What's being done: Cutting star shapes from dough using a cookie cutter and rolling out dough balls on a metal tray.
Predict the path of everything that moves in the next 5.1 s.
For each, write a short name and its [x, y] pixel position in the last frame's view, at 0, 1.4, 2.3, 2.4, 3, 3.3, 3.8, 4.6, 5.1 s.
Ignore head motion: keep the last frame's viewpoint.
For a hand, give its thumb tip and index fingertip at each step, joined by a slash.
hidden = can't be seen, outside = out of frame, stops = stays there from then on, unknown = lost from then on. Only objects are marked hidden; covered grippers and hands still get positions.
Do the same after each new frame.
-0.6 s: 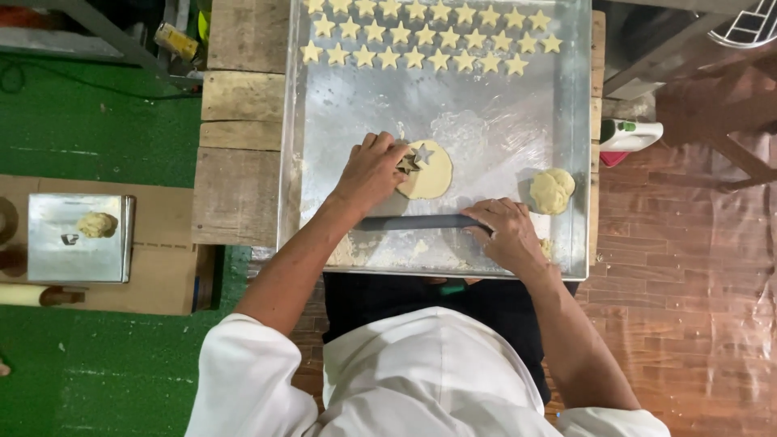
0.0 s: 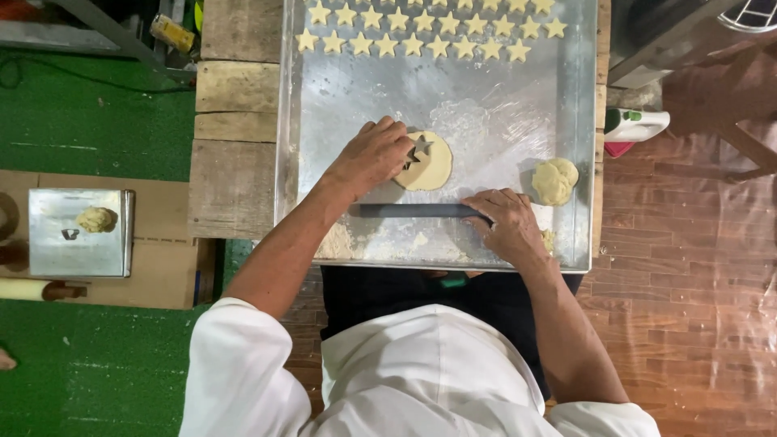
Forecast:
metal star cookie cutter: [409, 155] [431, 194] [467, 163] [464, 162] [465, 162] [463, 162] [440, 155] [434, 148] [433, 147]
left hand: [401, 160]/[398, 155] [424, 200]/[423, 183] [410, 140]/[410, 141] [411, 140]/[413, 139] [411, 132]/[413, 130] stops
right hand: [468, 218]/[464, 202] [434, 206]/[437, 183] [477, 176]/[478, 155] [473, 177]/[475, 155] [474, 173]/[475, 153] [472, 172]/[473, 152] [453, 166]/[447, 146] [451, 152]/[439, 133] [449, 151]/[438, 135]

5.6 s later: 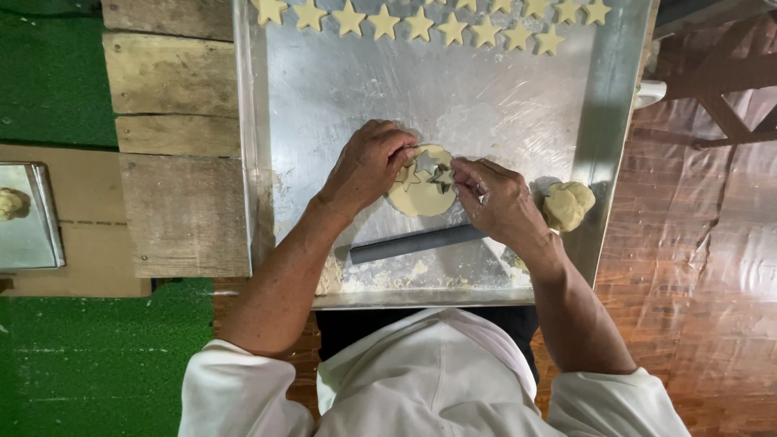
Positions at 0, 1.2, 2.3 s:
dark gray rolling pin: [418, 242] [456, 201] [449, 172]
left hand: [417, 147]/[417, 145] [402, 215]/[403, 192] [410, 173]/[390, 167]
right hand: [462, 186]/[453, 165] [494, 208]/[495, 192] [497, 171]/[486, 167]

